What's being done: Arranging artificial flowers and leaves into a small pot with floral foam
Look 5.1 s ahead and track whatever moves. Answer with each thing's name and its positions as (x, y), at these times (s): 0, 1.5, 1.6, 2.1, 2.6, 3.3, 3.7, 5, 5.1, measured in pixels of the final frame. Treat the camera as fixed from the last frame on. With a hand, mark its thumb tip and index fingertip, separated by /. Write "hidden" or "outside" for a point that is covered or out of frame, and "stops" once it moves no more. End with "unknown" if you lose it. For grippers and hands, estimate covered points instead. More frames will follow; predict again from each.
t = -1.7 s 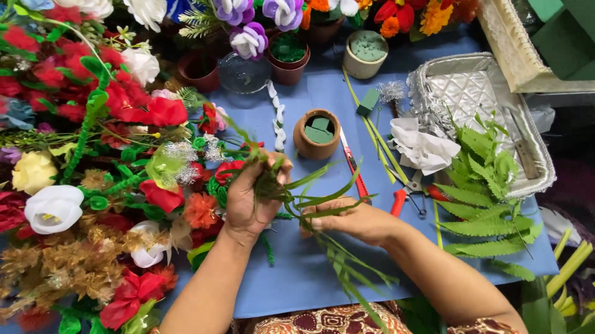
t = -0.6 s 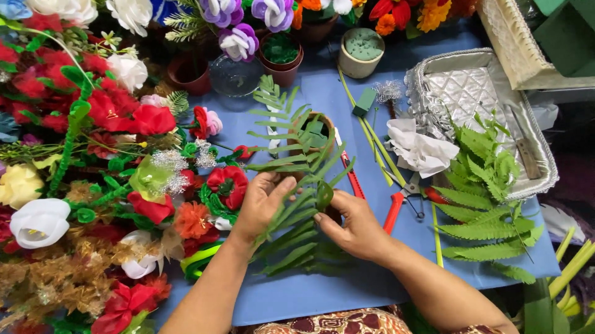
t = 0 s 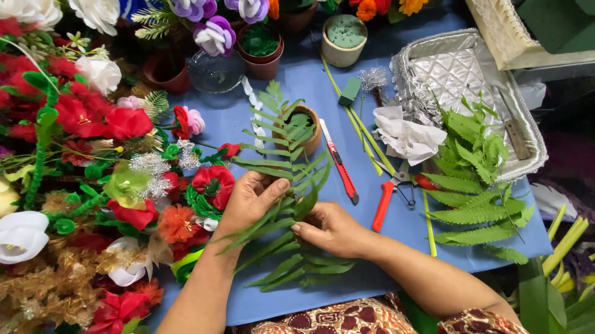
narrow-leaf green fern frond: (290, 186) (273, 181) stops
red-handled scissors: (400, 182) (400, 182) (400, 182) (400, 182) (382, 189) (399, 220) (407, 241) (377, 188) (360, 187)
crumpled white tissue: (408, 135) (405, 125) (406, 129) (395, 140) stops
left hand: (287, 183)/(292, 177) (265, 166)/(271, 163) (262, 165)/(267, 161) (261, 166)/(268, 168) (263, 167)/(270, 163) (264, 167)/(273, 169) (264, 167)/(273, 163) (270, 176)/(277, 173) (267, 181)/(272, 179)
right hand: (295, 227)/(288, 226) (400, 145)/(400, 142) (405, 150)/(406, 152) (397, 197)/(420, 197) (372, 217)/(399, 195) (421, 244)/(424, 216) (438, 259)/(430, 240) (402, 207)/(358, 152) (384, 207)/(345, 145)

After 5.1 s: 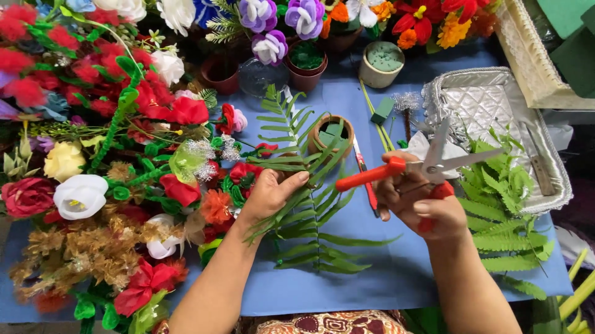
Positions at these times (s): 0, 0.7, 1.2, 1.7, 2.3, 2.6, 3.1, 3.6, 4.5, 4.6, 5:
narrow-leaf green fern frond: (305, 181) (297, 184) (300, 170) (303, 173) (311, 181) (312, 182) (310, 180) (282, 141) (292, 137) (275, 135) (285, 141)
red-handled scissors: (423, 172) (394, 186) (350, 220) (367, 209) (362, 216) (362, 216) (359, 216) (372, 185) (401, 159) (398, 159) (387, 175)
left hand: (300, 181)/(305, 180) (288, 160)/(295, 163) (300, 170)/(305, 162) (305, 170)/(309, 163) (315, 180)/(318, 175) (316, 181)/(320, 175) (314, 179)/(319, 172) (297, 157)/(300, 149) (309, 159)/(312, 145) (293, 159)/(294, 148) (299, 158)/(298, 159)
right hand: (418, 212)/(385, 153) (396, 206)/(374, 199) (349, 240)/(334, 227) (359, 220)/(355, 209) (360, 229)/(361, 218) (361, 230)/(359, 216) (356, 228)/(363, 220) (367, 201)/(366, 185) (386, 167)/(379, 159) (386, 170)/(376, 161) (386, 188)/(360, 183)

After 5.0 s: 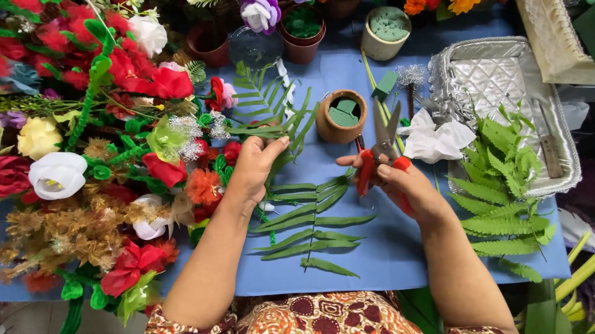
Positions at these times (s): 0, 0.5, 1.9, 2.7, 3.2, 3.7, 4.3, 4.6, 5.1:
narrow-leaf green fern frond: (275, 119) (272, 110) (281, 133) (281, 131) (283, 128) (280, 125) (279, 126) (280, 126) (295, 130)
red-handled scissors: (384, 156) (369, 157) (355, 181) (352, 183) (347, 179) stops
left hand: (290, 136)/(289, 138) (294, 131)/(297, 130) (310, 158)/(308, 151) (304, 160)/(306, 156) (304, 158)/(303, 146) (302, 155)/(299, 144) (302, 154)/(300, 144) (305, 154)/(302, 143) (314, 163)/(312, 151)
right hand: (381, 170)/(355, 164) (362, 170)/(340, 161) (349, 200)/(342, 178) (349, 204)/(343, 176) (342, 197)/(337, 179) (343, 193)/(338, 184) (344, 189)/(344, 189) stops

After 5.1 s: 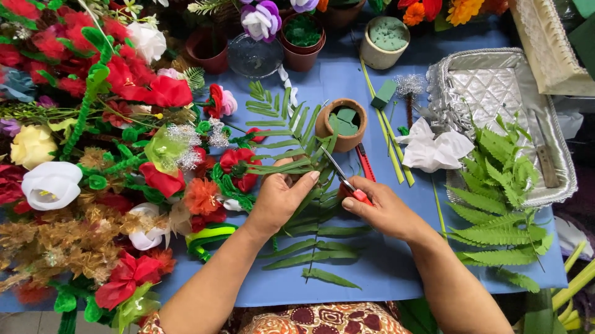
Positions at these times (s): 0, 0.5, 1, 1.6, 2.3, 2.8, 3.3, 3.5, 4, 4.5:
narrow-leaf green fern frond: (296, 139) (295, 140) (303, 140) (307, 142) (306, 142) (318, 149) (321, 149) (321, 149) (323, 150) (336, 161)
red-handled scissors: (348, 186) (347, 184) (349, 187) (351, 184) (352, 183) (353, 183) (354, 182) (354, 181) (354, 181) (358, 178)
left hand: (315, 173)/(313, 160) (315, 172)/(312, 159) (320, 179)/(320, 162) (324, 182)/(323, 160) (326, 181)/(325, 160) (331, 192)/(339, 175) (332, 195)/(338, 180) (331, 195)/(336, 179) (334, 194)/(340, 180) (338, 205)/(345, 189)
right hand: (344, 200)/(343, 198) (345, 197)/(347, 201) (345, 203)/(343, 200) (344, 200)/(348, 205) (347, 196)/(353, 204) (347, 199)/(349, 200) (345, 193)/(349, 198) (348, 193)/(351, 200) (348, 195)/(353, 198) (352, 191)/(356, 194)

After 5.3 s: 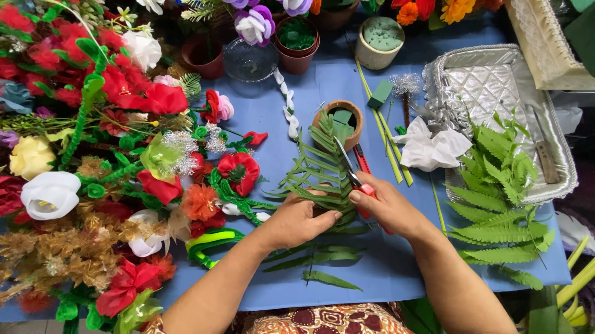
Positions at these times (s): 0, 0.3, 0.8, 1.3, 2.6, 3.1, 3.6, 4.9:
narrow-leaf green fern frond: (334, 165) (333, 165) (328, 172) (316, 163) (305, 173) (309, 208) (300, 134) (292, 134)
red-handled scissors: (356, 180) (356, 178) (357, 178) (361, 176) (383, 176) (366, 180) (367, 178) (349, 192)
left hand: (338, 209)/(352, 194) (335, 209)/(348, 197) (337, 212)/(348, 193) (330, 201)/(334, 185) (321, 183)/(323, 148) (322, 197)/(319, 184) (296, 158)/(285, 145) (304, 163)/(293, 153)
right hand: (352, 191)/(355, 196) (353, 190)/(352, 196) (350, 191)/(355, 201) (352, 191)/(345, 189) (408, 194)/(360, 203) (391, 183)/(370, 210) (386, 190)/(349, 185) (344, 209)/(337, 191)

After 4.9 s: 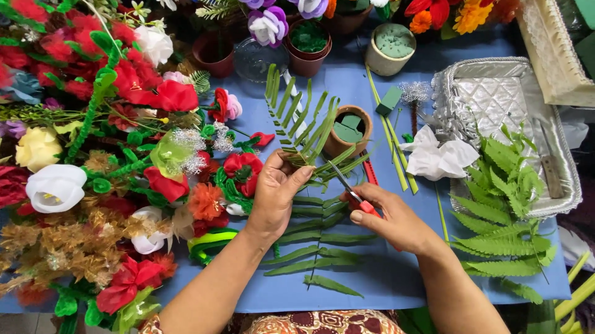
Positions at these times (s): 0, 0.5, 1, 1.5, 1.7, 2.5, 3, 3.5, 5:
narrow-leaf green fern frond: (302, 137) (301, 137) (301, 135) (299, 135) (298, 133) (313, 137) (318, 140) (321, 139) (336, 149)
left hand: (313, 167)/(302, 156) (314, 165)/(305, 152) (314, 167)/(305, 154) (312, 167)/(303, 154) (313, 167)/(303, 154) (319, 178)/(312, 164) (326, 179)/(320, 165) (325, 180)/(321, 163) (340, 191)/(339, 172)

